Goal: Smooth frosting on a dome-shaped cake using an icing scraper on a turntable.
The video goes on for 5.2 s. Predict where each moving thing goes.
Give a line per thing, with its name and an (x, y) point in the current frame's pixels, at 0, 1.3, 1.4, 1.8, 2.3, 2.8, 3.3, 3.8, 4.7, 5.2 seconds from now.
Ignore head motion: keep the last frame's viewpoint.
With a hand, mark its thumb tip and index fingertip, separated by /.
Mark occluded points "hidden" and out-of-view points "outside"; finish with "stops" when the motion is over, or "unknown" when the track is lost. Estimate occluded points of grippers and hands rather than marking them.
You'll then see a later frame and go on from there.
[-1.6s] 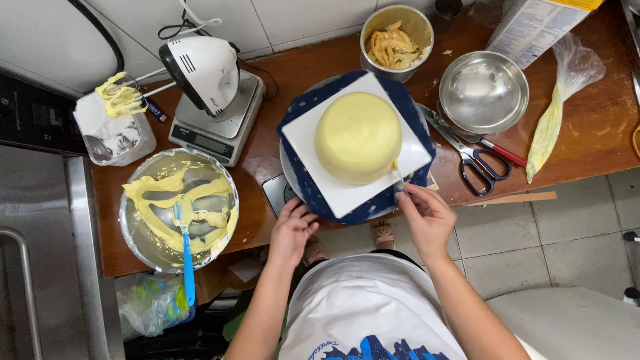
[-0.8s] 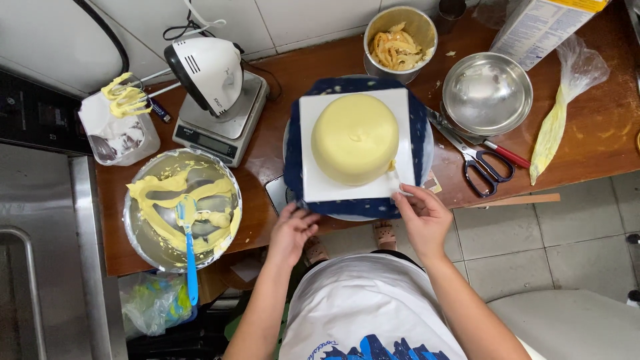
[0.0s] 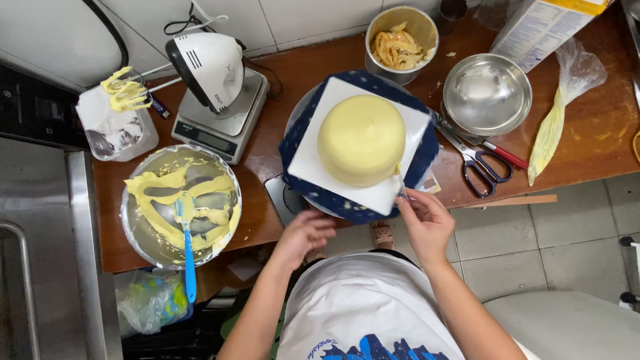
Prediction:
small clear plastic icing scraper: (399, 183) (349, 218) (331, 211) (243, 190) (226, 208) (246, 201) (262, 195) (303, 223) (420, 122) (411, 119)
turntable with blue cloth, white board and yellow dome cake: (360, 148) (358, 135) (358, 135) (358, 135) (358, 135) (358, 135) (358, 135) (358, 135) (354, 131) (356, 128)
metal mixing bowl of yellow frosting with blue spatula: (181, 207) (181, 207) (181, 207) (181, 207) (167, 212) (164, 211) (185, 206) (178, 199) stops
left hand: (315, 235)/(319, 213) (328, 236)/(334, 203) (318, 234)/(323, 205) (273, 237)/(261, 207) (254, 257)/(242, 239) (255, 258)/(244, 240) (278, 254)/(275, 233) (304, 249)/(309, 233) (323, 220)/(329, 209) (308, 209)/(302, 186)
right hand: (398, 200)/(407, 190) (366, 231)/(374, 224) (339, 226)/(348, 220) (258, 191)/(261, 199) (237, 220)/(248, 216) (259, 223)/(265, 227) (268, 194)/(280, 193) (319, 229)/(320, 223) (435, 137)/(438, 131) (422, 140)/(425, 130)

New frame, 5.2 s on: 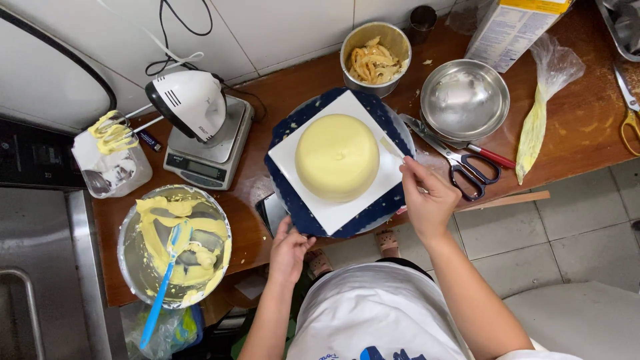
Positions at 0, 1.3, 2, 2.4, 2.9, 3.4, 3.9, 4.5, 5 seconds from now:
small clear plastic icing scraper: (393, 148) (392, 156) (392, 157) (391, 158) (389, 162) stops
left hand: (306, 239)/(298, 216) (304, 241)/(295, 215) (310, 243)/(306, 216) (306, 241)/(298, 216) (301, 238)/(290, 212) (314, 243)/(312, 220) (318, 249)/(328, 232) (319, 251)/(320, 228) (317, 249)/(318, 227)
right hand: (406, 167)/(407, 159) (404, 174)/(403, 167) (401, 176)/(402, 170) (399, 178)/(400, 170) (398, 182)/(399, 175) (399, 185)/(401, 180) (405, 186)/(404, 180) (404, 182)/(402, 177) (403, 184)/(400, 177)

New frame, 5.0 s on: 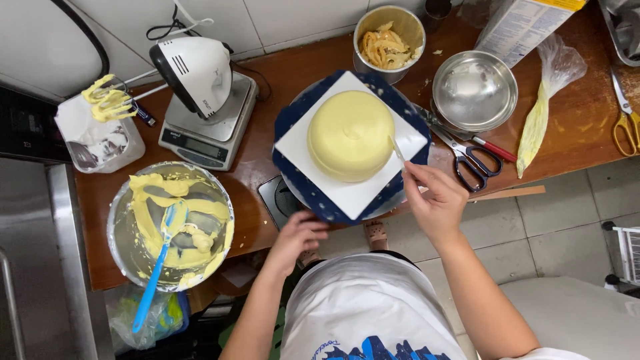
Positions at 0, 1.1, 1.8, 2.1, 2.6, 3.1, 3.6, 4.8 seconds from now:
left hand: (312, 235)/(312, 214) (315, 227)/(303, 201) (305, 224)/(296, 201) (325, 242)/(335, 227) (328, 246)/(338, 232) (318, 235)/(322, 216) (309, 220)/(296, 200) (323, 230)/(321, 202)

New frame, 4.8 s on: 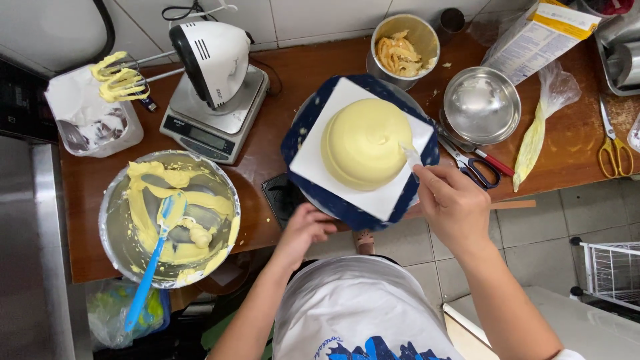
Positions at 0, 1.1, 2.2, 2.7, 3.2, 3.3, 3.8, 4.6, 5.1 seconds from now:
small clear plastic icing scraper: (412, 155) (412, 161) (213, 211) (302, 213) (381, 214) (411, 198) (418, 158) (411, 155) (410, 158)
left hand: (321, 233)/(320, 205) (324, 242)/(332, 222) (259, 247)/(247, 221) (251, 252)/(241, 223) (310, 233)/(313, 215) (314, 223)/(315, 207) (289, 204)/(288, 188) (302, 222)/(305, 209) (302, 226)/(295, 208)
right hand: (427, 176)/(415, 170) (426, 179)/(413, 172) (225, 221)/(239, 220) (240, 220)/(250, 225) (399, 234)/(403, 225) (427, 215)/(428, 216) (430, 176)/(426, 175) (424, 169)/(418, 167) (420, 174)/(415, 171)

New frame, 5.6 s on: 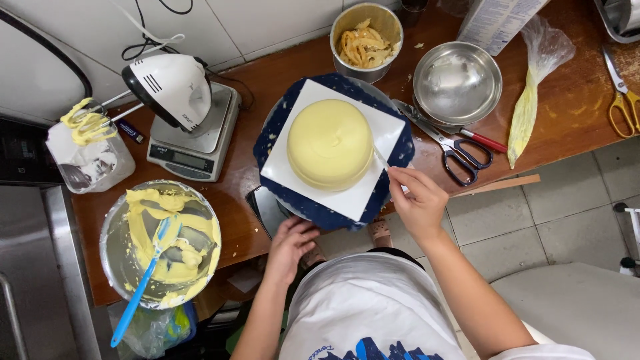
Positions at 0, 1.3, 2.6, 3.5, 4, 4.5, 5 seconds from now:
small clear plastic icing scraper: (381, 159) (382, 162) (376, 165) (383, 165) (382, 167) (371, 196) (288, 229)
left hand: (304, 238)/(300, 218) (298, 236)/(291, 213) (294, 234)/(282, 214) (317, 241)/(316, 220) (309, 237)/(307, 218) (305, 240)/(304, 211) (281, 239)/(271, 213)
right hand: (393, 172)/(388, 171) (393, 178)/(387, 176) (389, 182)/(384, 179) (389, 184)/(387, 181) (390, 185)/(386, 182) (388, 212)/(384, 211) (303, 240)/(309, 242)

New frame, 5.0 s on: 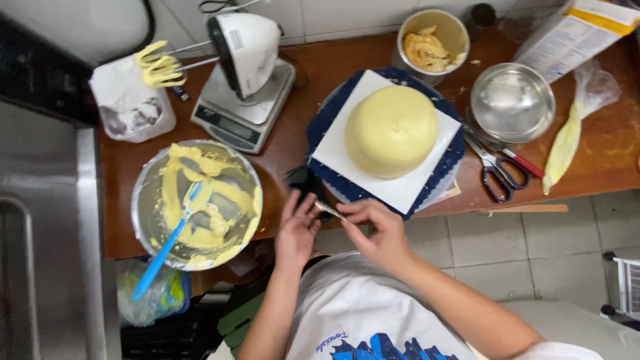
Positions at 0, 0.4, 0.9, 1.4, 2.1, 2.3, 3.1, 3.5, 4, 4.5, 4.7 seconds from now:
small clear plastic icing scraper: (328, 209) (246, 180) (266, 170) (389, 192) (460, 130) (454, 131) (442, 137) (445, 140) (444, 142) (441, 141) (439, 143)
left hand: (305, 220)/(298, 193) (278, 230)/(269, 203) (274, 232)/(269, 204) (328, 220)/(333, 201) (324, 199)/(323, 184) (340, 222)/(343, 209) (337, 221)/(324, 196) (348, 230)/(354, 209) (345, 229)/(351, 209) (341, 222)/(340, 200) (336, 214)/(327, 189)
right hand: (342, 222)/(348, 225) (254, 190)/(263, 191) (268, 190)/(276, 194) (408, 207)/(409, 205) (468, 148)/(470, 142) (463, 144)/(465, 138) (450, 158)/(451, 152) (449, 162)/(452, 154) (451, 166)/(452, 158) (447, 165)/(448, 157) (445, 167)/(446, 158)

